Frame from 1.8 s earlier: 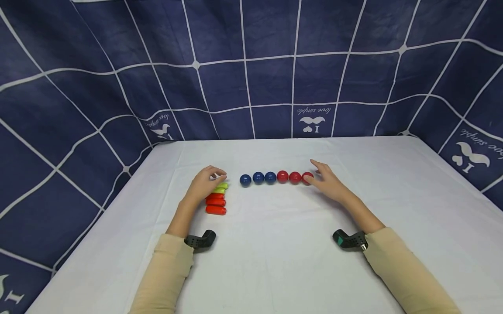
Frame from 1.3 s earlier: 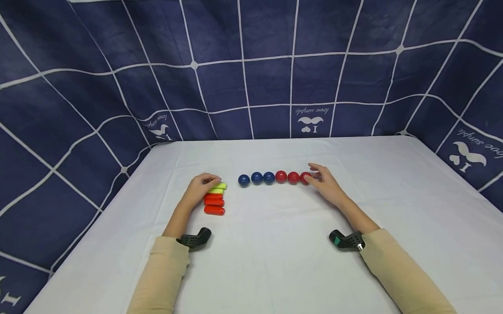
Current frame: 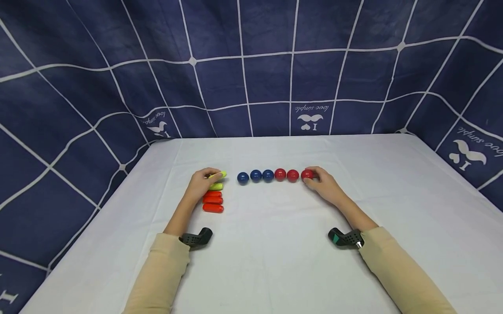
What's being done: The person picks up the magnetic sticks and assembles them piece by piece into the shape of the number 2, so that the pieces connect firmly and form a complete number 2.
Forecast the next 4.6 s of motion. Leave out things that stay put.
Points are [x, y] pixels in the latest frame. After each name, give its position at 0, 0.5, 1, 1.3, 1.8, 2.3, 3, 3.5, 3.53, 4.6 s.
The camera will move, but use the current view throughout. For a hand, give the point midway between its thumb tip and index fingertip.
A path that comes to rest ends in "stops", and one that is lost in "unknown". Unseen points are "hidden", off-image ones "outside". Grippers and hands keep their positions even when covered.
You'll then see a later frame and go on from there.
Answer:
red magnetic ball: [307, 175] [309, 175] [309, 175] [310, 174] [305, 183] [300, 188] [299, 190] stops
yellow-green magnetic stick: [218, 175] [253, 170] [280, 188] [280, 186] [281, 187] [283, 189] [283, 190] [286, 193] stops
left hand: [217, 174] [255, 171] [283, 187] [280, 186] [280, 188] [282, 188] [283, 191] [286, 194] [286, 194] [245, 172]
right hand: [304, 175] [304, 174] [307, 175] [307, 171] [300, 181] [298, 188] [294, 190] stops

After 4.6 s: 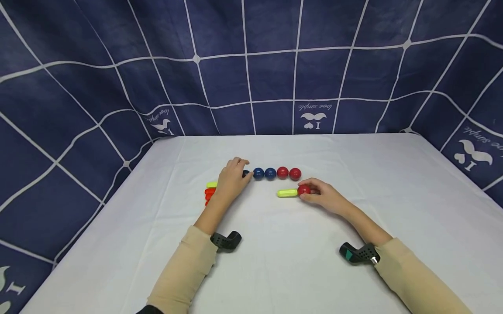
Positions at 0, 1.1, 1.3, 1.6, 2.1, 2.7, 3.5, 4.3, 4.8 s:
yellow-green magnetic stick: [212, 185] [212, 185] [212, 185] [212, 185] [212, 185] [212, 185] hidden [219, 183] [227, 164]
blue magnetic ball: [246, 174] [261, 180] [266, 185] [270, 187] [272, 191] [270, 187] stops
left hand: [247, 170] [268, 185] [269, 188] [269, 188] [271, 192] [269, 189] [248, 179] [218, 184] [228, 165]

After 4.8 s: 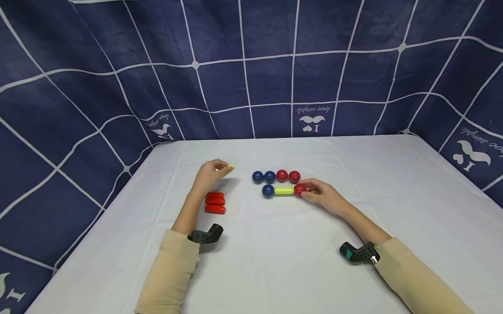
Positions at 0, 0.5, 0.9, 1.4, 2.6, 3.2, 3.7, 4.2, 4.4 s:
yellow-green magnetic stick: [226, 167] [276, 190] [292, 204] [296, 208] stops
left hand: [227, 168] [277, 186] [292, 200] [296, 206] [295, 205] [286, 190] [259, 172] [258, 174] [256, 174]

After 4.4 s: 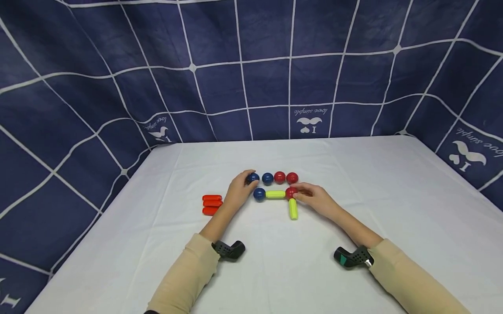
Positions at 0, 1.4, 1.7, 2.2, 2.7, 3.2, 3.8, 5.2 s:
blue magnetic ball: [253, 178] [282, 220] [288, 225] [292, 222] [296, 219] stops
left hand: [254, 176] [282, 224] [288, 230] [291, 228] [297, 224] [298, 222] [287, 209] [210, 197]

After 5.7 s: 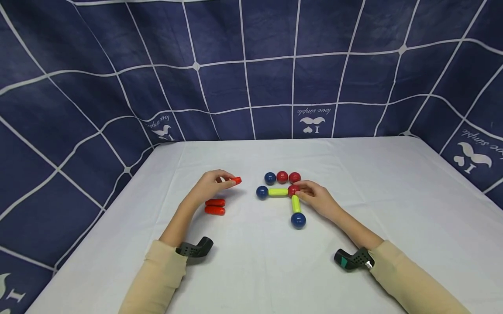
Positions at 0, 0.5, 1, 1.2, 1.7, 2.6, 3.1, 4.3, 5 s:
orange-red magnetic stick: [233, 181] [273, 204] [278, 219] [279, 221] stops
left hand: [232, 183] [272, 208] [278, 224] [279, 226] [281, 225] [284, 224] [273, 208] [268, 175] [272, 171]

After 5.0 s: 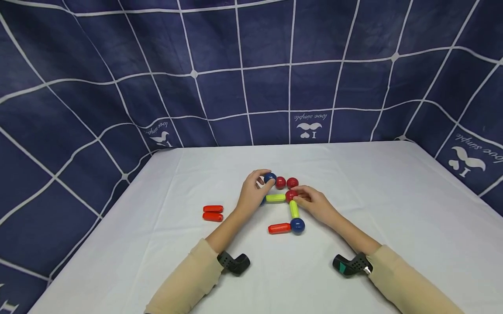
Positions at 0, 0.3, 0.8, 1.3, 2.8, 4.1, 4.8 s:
blue magnetic ball: [270, 179] [265, 196] [258, 222] [261, 225] [261, 224] [262, 220] [262, 220]
orange-red magnetic stick: [213, 208] [213, 208] [213, 208] [213, 208] [213, 208] [215, 208] [233, 208]
orange-red magnetic stick: [213, 216] [213, 216] [213, 216] [213, 216] [213, 216] [213, 216] [227, 217]
left hand: [270, 177] [266, 196] [259, 225] [260, 227] [261, 226] [216, 210] [235, 208]
right hand: [290, 195] [291, 195] [291, 195] [284, 209] [287, 222] stops

